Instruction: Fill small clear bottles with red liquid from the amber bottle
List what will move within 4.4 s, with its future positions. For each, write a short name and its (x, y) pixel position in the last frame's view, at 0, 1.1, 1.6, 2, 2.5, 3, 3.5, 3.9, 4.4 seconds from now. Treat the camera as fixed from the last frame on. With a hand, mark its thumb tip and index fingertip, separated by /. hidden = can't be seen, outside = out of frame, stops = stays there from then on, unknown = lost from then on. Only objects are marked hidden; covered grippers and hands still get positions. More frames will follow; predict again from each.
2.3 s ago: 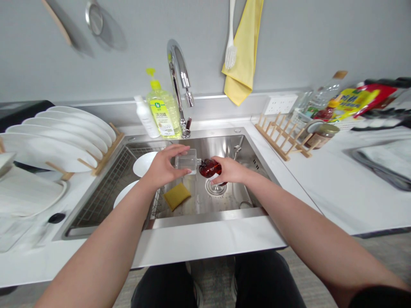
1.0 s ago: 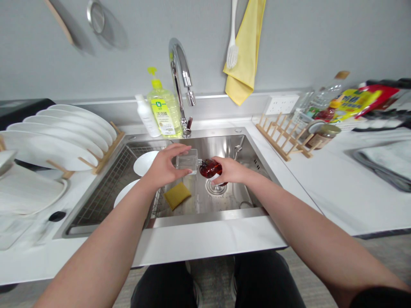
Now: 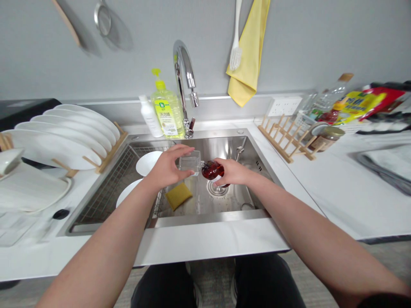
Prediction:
small clear square bottle: (190, 163) (191, 164) (192, 160) (193, 157) (195, 154) (196, 150) (198, 149) (200, 146) (201, 142)
amber bottle with white label: (213, 170) (213, 171) (214, 169) (214, 168) (215, 167) (215, 164) stops
left hand: (195, 172)/(196, 150) (195, 172)/(197, 150) (197, 169)/(198, 147) (200, 166)/(201, 143) (202, 164)/(203, 141) (203, 161)/(206, 137) (205, 160)/(207, 135) (205, 158)/(209, 132) (207, 155)/(210, 131)
right hand: (214, 186)/(212, 170) (215, 187)/(212, 171) (214, 185)/(211, 168) (214, 184)/(211, 166) (214, 183)/(213, 166) (213, 182)/(213, 164) (214, 181)/(213, 162) (213, 180)/(213, 161) (212, 180)/(211, 158)

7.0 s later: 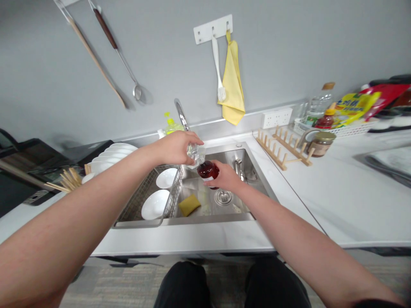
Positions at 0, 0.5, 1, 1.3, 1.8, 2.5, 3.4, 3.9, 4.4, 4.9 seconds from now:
small clear square bottle: (196, 153) (198, 153) (200, 152) (202, 150) (203, 151) (204, 152) (205, 151) (195, 153) (186, 169) (182, 176)
left hand: (194, 163)/(205, 146) (195, 162)/(206, 146) (196, 162)/(208, 145) (197, 160)/(209, 144) (197, 160)/(211, 143) (198, 159)/(211, 145) (199, 159)/(212, 143) (194, 162)/(201, 143) (186, 174)/(181, 160) (180, 179)/(178, 169)

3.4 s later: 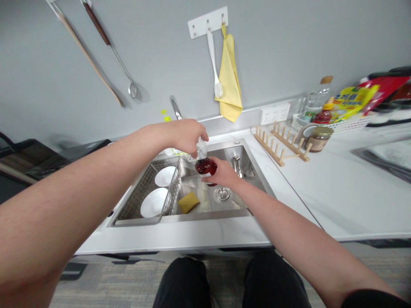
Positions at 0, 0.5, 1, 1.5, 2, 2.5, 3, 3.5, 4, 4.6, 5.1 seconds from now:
small clear square bottle: (201, 148) (191, 150) (183, 167) (179, 173) (167, 219) (168, 220) (171, 218) (166, 233) (181, 253) (191, 223) (184, 229)
amber bottle with white label: (207, 169) (207, 169) (207, 170) (209, 167) (234, 222) (248, 233) (247, 227) stops
white pump cap with tube: hidden hidden (100, 223) (100, 223) (100, 223) (100, 223) (100, 223) (100, 223) (100, 223) (95, 225) (93, 239)
left hand: (195, 156)/(209, 140) (190, 159)/(197, 140) (182, 172)/(178, 157) (176, 177)/(175, 167) (165, 230)/(161, 209) (167, 234)/(162, 211) (170, 232)/(166, 209) (164, 255)/(159, 222) (138, 269)/(143, 237) (94, 230)/(88, 226) (75, 256)/(81, 241)
right hand: (202, 180)/(204, 161) (202, 179)/(203, 160) (200, 181)/(202, 161) (202, 178)/(207, 160) (220, 247)/(226, 202) (236, 260)/(241, 213) (238, 255)/(242, 205) (221, 306)/(221, 280) (177, 277)/(186, 234) (185, 239)/(194, 213) (181, 252)/(188, 222)

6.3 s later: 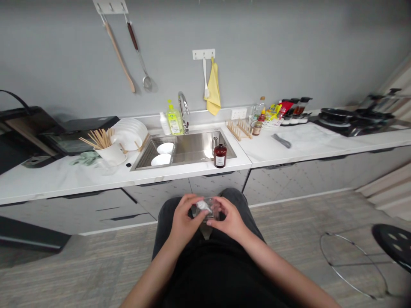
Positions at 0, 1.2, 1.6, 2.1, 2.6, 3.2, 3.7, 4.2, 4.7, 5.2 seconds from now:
small clear square bottle: (208, 210) (207, 212) (206, 212) (207, 210) (205, 210) (201, 207) (182, 193) (94, 180) (95, 176) (96, 177)
white pump cap with tube: (202, 205) (201, 207) (202, 205) (204, 203) (199, 206) (192, 200) (179, 189) (88, 177) (89, 173) (91, 173)
left hand: (206, 211)/(204, 200) (201, 211)/(197, 196) (207, 210)/(198, 191) (208, 208)/(206, 203) (208, 209)/(207, 204) (200, 204)/(200, 196) (185, 199)/(177, 186) (100, 180)/(89, 180) (99, 177)/(91, 178) (99, 182)/(97, 176)
right hand: (207, 223)/(211, 200) (205, 228)/(210, 203) (205, 227)/(210, 201) (206, 226)/(210, 201) (204, 227)/(205, 203) (198, 219)/(201, 197) (182, 203)/(186, 184) (202, 192)/(201, 188) (188, 166)/(185, 161) (185, 165)/(185, 157)

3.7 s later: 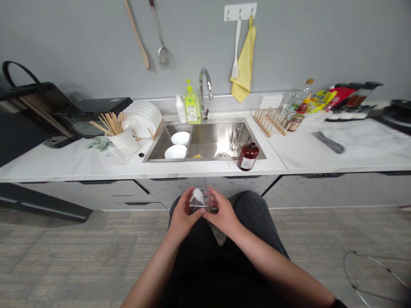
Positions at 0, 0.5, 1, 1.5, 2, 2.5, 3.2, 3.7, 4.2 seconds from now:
small clear square bottle: (201, 199) (106, 170) (107, 165) stops
amber bottle with white label: (248, 157) (248, 157) (248, 157) (248, 157) (248, 157) (248, 157) (248, 157) (248, 157) (231, 156)
white pump cap with tube: (197, 195) (99, 167) (102, 162) stops
black screw cap: (141, 155) (141, 155) (141, 155) (141, 155) (141, 155) (141, 155) (141, 156) (139, 157) (223, 141)
left hand: (204, 209)/(194, 189) (111, 172)/(101, 170) (111, 167)/(104, 166) (111, 172)/(110, 165) (104, 177)/(95, 170) (144, 160)/(144, 150) (144, 157)/(143, 154) (146, 154)/(142, 153) (220, 143)/(220, 137)
right hand: (200, 212)/(206, 188) (223, 199)/(221, 192) (209, 165)/(206, 158) (204, 162)/(204, 153) (205, 163)/(205, 153) (206, 164)/(206, 154) (232, 170)/(232, 162) (239, 163)/(251, 144) (224, 165)/(230, 147)

